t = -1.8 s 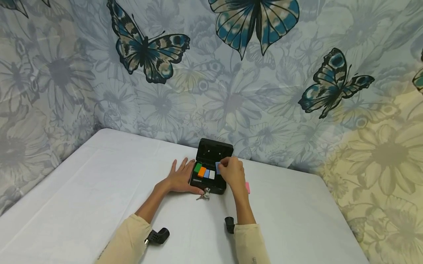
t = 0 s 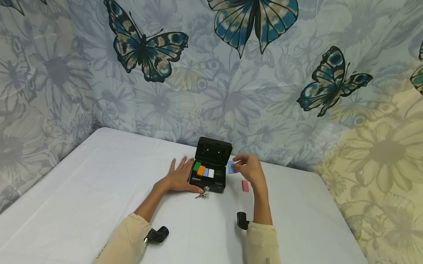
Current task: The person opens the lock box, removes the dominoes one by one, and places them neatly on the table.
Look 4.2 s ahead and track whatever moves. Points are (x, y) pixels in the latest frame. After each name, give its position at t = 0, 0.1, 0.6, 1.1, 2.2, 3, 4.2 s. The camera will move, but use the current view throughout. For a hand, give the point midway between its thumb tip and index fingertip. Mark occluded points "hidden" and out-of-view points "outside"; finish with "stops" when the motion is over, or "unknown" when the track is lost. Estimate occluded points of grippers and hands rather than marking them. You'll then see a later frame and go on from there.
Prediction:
light blue domino: (231, 167) (234, 167) (244, 174) (253, 182) (251, 187) stops
right hand: (239, 164) (241, 165) (252, 172) (262, 181) (260, 186) (259, 180) (235, 167)

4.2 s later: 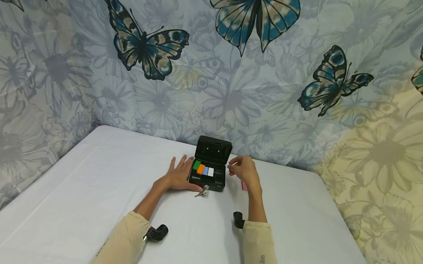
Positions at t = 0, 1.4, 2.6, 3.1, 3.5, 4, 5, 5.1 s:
orange domino: (201, 169) (201, 169) (203, 163) (209, 156) (210, 158) (214, 160) (245, 165) (247, 168)
right hand: (235, 166) (209, 168) (210, 162) (216, 155) (217, 156) (222, 157) (253, 163) (254, 167)

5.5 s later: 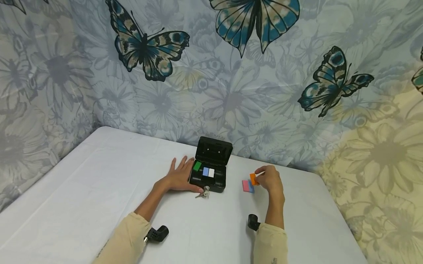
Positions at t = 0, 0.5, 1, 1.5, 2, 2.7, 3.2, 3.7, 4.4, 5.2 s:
orange domino: (254, 179) (258, 187) stops
right hand: (262, 178) (268, 185) (264, 187) (264, 187) (263, 184) (247, 172) (231, 167) (219, 165) (207, 165) (202, 166)

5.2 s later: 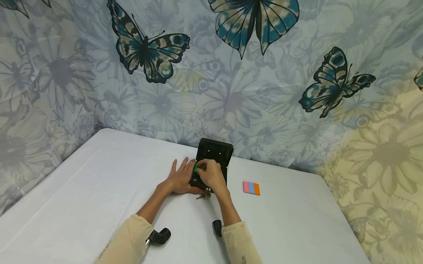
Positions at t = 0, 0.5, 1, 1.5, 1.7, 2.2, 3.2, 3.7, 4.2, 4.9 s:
green domino: (197, 167) (196, 168) (197, 168) (198, 167) (198, 167) (207, 164) (214, 164) (217, 164) (225, 165) (242, 167)
right hand: (203, 167) (201, 170) (202, 171) (205, 168) (204, 167) (214, 162) (220, 162) (225, 162) (232, 162) (249, 164)

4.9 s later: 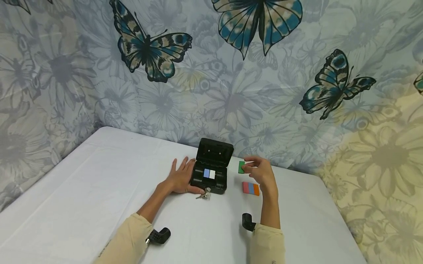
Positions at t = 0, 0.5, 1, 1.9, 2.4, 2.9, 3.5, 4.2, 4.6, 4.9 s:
green domino: (242, 167) (254, 174) (262, 183) (262, 190) stops
right hand: (249, 164) (262, 172) (270, 181) (270, 188) (270, 186) (266, 180) (258, 176) (238, 168) (225, 167) (220, 168)

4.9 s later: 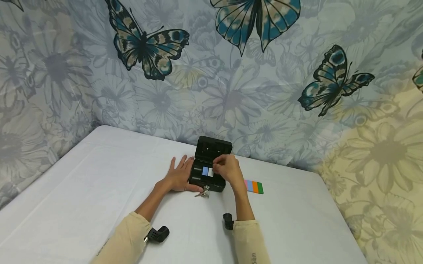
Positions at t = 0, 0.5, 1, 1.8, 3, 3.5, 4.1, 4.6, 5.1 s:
white domino: (211, 172) (211, 172) (211, 172) (209, 172) (209, 169) (210, 169) (211, 167) (215, 166) (226, 166)
right hand: (219, 165) (214, 166) (216, 166) (216, 166) (214, 170) (217, 167) (219, 164) (223, 164) (235, 163)

